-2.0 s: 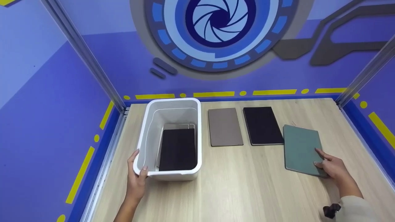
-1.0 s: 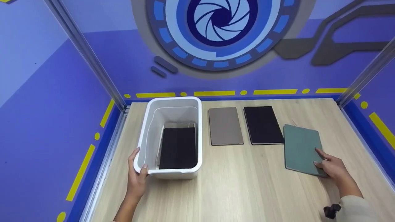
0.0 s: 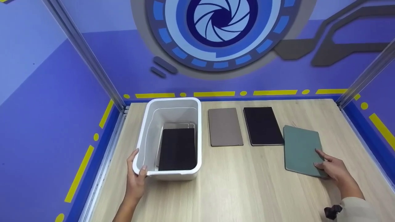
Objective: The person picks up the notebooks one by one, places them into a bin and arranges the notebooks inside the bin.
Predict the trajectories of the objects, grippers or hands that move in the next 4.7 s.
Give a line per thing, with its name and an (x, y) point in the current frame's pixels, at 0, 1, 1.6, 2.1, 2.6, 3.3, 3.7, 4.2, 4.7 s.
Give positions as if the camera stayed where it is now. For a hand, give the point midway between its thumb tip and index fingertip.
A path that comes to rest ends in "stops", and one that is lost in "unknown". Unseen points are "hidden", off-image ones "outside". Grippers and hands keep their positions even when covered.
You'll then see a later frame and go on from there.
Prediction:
green notebook: (304, 151) (306, 151) (309, 142) (300, 136) (294, 132) (276, 128) (261, 126) (244, 122) (226, 119)
right hand: (318, 157) (321, 155) (323, 149) (315, 142) (310, 141) (292, 137) (277, 133) (262, 129) (245, 126)

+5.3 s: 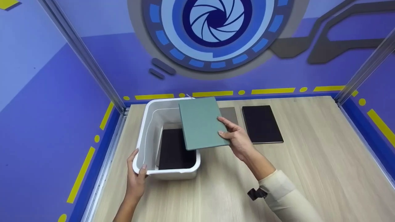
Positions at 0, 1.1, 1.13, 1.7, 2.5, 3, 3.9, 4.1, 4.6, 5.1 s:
green notebook: (203, 123) (178, 127) (177, 127) (178, 144) stops
right hand: (220, 127) (191, 127) (190, 126) (180, 133) (209, 124) (249, 130) (272, 137) (272, 138) (274, 136) (271, 134)

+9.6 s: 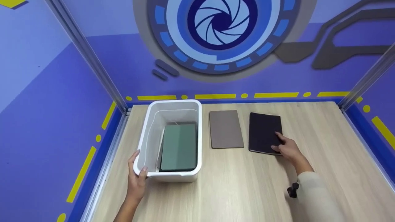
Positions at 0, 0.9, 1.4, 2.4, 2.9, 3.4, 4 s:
left hand: (145, 161) (144, 160) (144, 160) (152, 154) (152, 155) (151, 156) (149, 158)

